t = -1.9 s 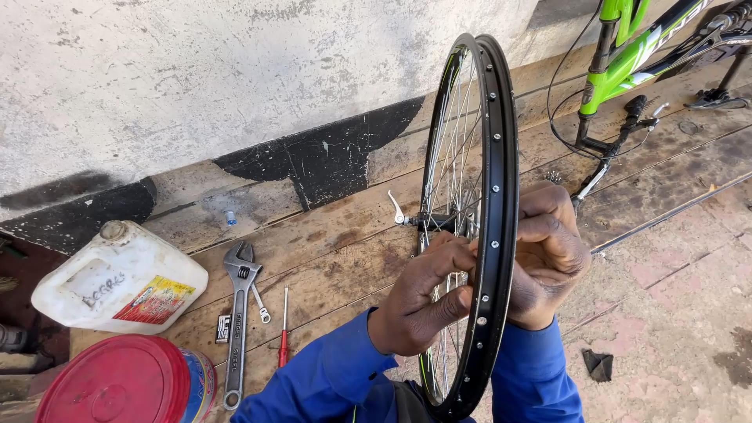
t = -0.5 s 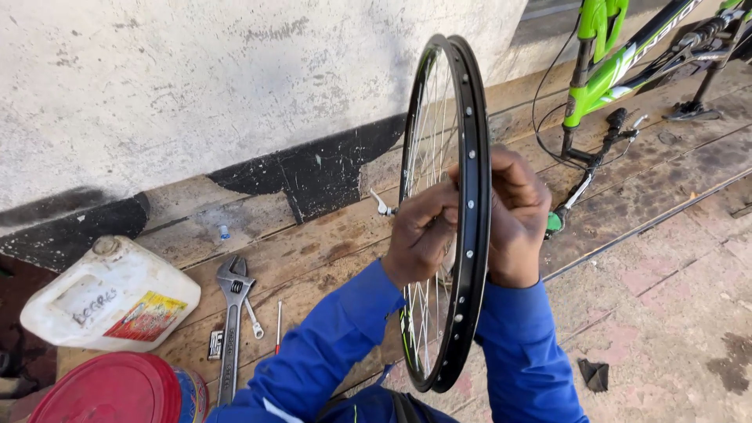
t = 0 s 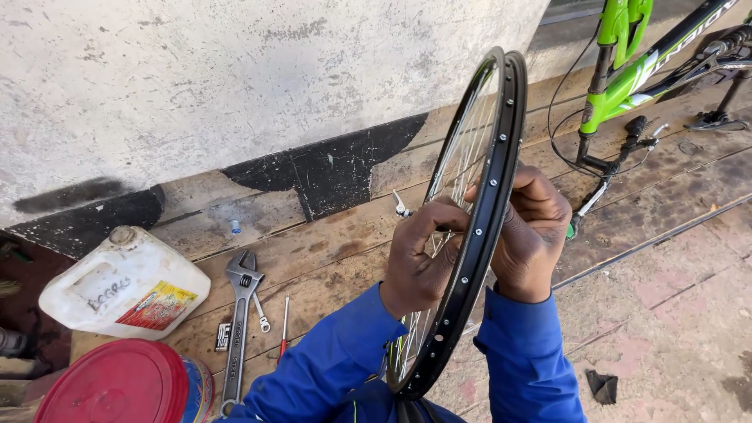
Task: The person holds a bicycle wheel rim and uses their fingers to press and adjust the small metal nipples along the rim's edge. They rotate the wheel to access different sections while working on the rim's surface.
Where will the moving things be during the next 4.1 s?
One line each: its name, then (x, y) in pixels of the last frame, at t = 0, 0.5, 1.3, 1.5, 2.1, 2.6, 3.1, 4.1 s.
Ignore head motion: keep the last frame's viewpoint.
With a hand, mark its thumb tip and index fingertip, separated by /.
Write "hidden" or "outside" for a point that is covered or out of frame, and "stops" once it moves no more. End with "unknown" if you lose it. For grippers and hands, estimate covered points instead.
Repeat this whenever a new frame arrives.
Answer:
black-rimmed spoked bicycle wheel: (463, 214) (455, 225) (469, 227) (462, 205) (462, 190) (464, 192) (459, 196) (478, 165)
left hand: (465, 231)/(473, 228) (458, 245)/(467, 251) (487, 349)/(443, 202) (484, 303)/(453, 205) (465, 272)/(445, 169) (462, 278)/(448, 178) (459, 284)/(445, 192) (453, 235)/(449, 177)
right hand: (487, 194)/(488, 190) (473, 206)/(469, 206) (475, 276)/(462, 271) (475, 200)/(476, 210) (463, 170)/(463, 165) (459, 177)/(472, 193) (455, 182)/(472, 198) (456, 188)/(462, 201)

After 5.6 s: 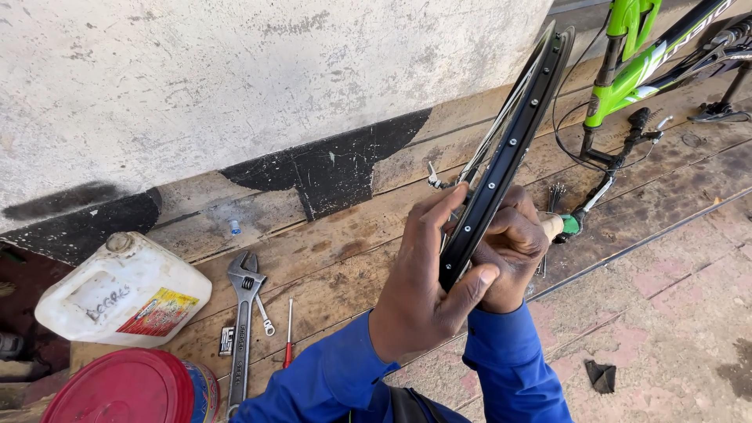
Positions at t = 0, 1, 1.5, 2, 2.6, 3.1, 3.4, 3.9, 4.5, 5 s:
black-rimmed spoked bicycle wheel: (489, 182) (475, 183) (469, 184) (484, 195) (492, 196) (487, 193) (477, 188) stops
left hand: (487, 267)/(462, 191) (469, 266)/(453, 199) (474, 274)/(461, 215) (474, 277)/(466, 238) (478, 278)/(469, 246) (481, 278)/(472, 242) (471, 270)/(464, 247) (468, 271)/(461, 254) (471, 273)/(462, 254) (471, 270)/(464, 247)
right hand: (457, 221)/(473, 243) (463, 264)/(462, 254) (466, 204)/(461, 196) (465, 212)/(493, 217) (473, 211)/(477, 207) (463, 206)/(493, 231) (471, 205)/(474, 208) (462, 203)/(481, 218) (456, 202)/(478, 222) (454, 198)/(484, 225)

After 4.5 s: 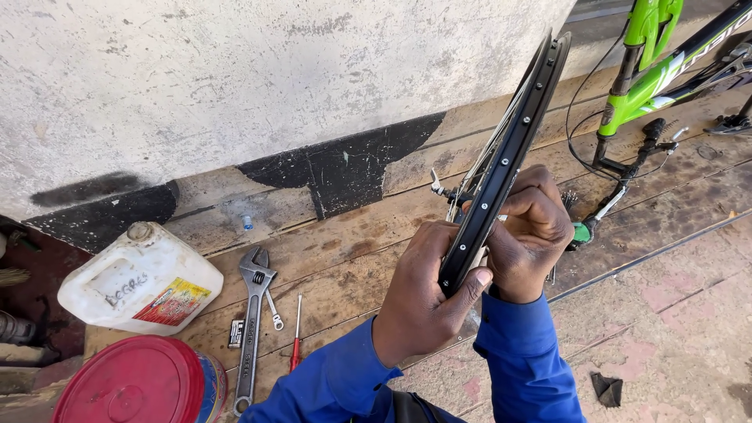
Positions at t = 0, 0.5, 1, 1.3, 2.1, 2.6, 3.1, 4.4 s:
black-rimmed spoked bicycle wheel: (492, 188) (491, 187) (490, 188) (489, 188) (473, 176) (463, 160) (481, 167) (475, 177)
left hand: (485, 270)/(477, 252) (486, 268)/(479, 245) (469, 283)/(477, 249) (469, 280)/(479, 251) (440, 274)/(449, 253) (459, 232)/(436, 187) (456, 239)/(442, 168) (463, 249)/(448, 175)
right hand: (472, 202)/(493, 222) (471, 197)/(499, 224) (482, 204)/(504, 225) (483, 209)/(498, 210) (450, 218)/(461, 227) (453, 216)/(459, 207) (465, 183)/(464, 171) (466, 194)/(478, 191)

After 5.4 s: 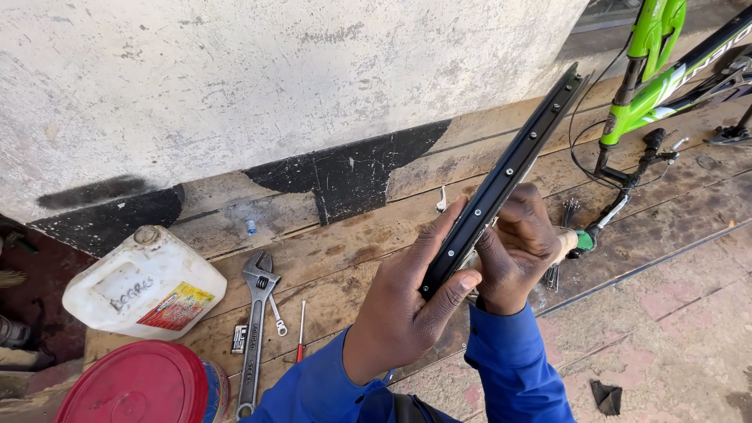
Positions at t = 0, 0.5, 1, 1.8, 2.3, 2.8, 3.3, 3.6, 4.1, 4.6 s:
black-rimmed spoked bicycle wheel: (489, 202) (481, 205) (482, 207) (480, 201) (490, 207) (486, 201) (482, 199) (482, 196) (476, 190) (500, 188)
left hand: (473, 274)/(460, 198) (470, 279)/(454, 202) (471, 278)/(456, 204) (469, 247)/(455, 218) (481, 270)/(462, 208) (480, 263)/(464, 210) (438, 205)/(430, 150) (429, 194)/(431, 140) (420, 190)/(418, 137) (440, 217)/(450, 163)
right hand: (471, 212)/(475, 205) (472, 215)/(472, 220) (471, 219)/(471, 227) (460, 217)/(467, 224) (469, 220)/(484, 237) (472, 218)/(477, 227) (436, 207)/(435, 176) (457, 186)/(474, 149) (440, 196)/(443, 174) (451, 174)/(450, 183)

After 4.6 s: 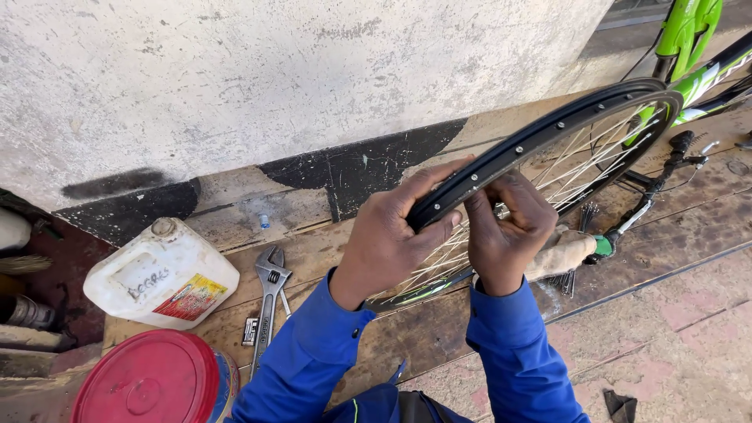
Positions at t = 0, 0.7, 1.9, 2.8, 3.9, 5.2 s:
black-rimmed spoked bicycle wheel: (517, 190) (533, 182) (537, 183) (501, 188) (508, 196) (500, 199)
left hand: (454, 218)/(466, 163) (481, 228)/(464, 180) (500, 261)/(481, 226) (467, 271)/(439, 201) (459, 283)/(449, 215) (453, 285)/(446, 215)
right hand: (467, 175)/(465, 184) (495, 195)/(497, 201) (528, 186)/(524, 184) (456, 226)/(466, 240) (460, 247)/(463, 245) (458, 248)/(470, 233)

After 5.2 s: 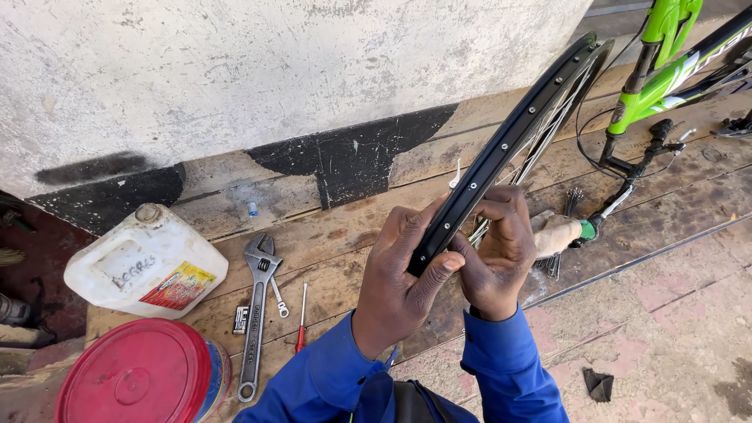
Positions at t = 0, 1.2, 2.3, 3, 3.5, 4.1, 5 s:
black-rimmed spoked bicycle wheel: (498, 176) (500, 169) (503, 169) (503, 166) (503, 166) (507, 165) (510, 165)
left hand: (453, 260)/(445, 193) (457, 248)/(449, 188) (466, 253)/(453, 188) (465, 252)/(452, 187) (466, 250)/(451, 188) (462, 250)/(455, 191) (469, 251)/(460, 192)
right hand: (456, 226)/(468, 212) (458, 217)/(472, 224) (455, 216)/(465, 229) (465, 221)/(467, 218) (460, 216)/(468, 223) (471, 226)/(489, 215) (480, 183)/(487, 184)

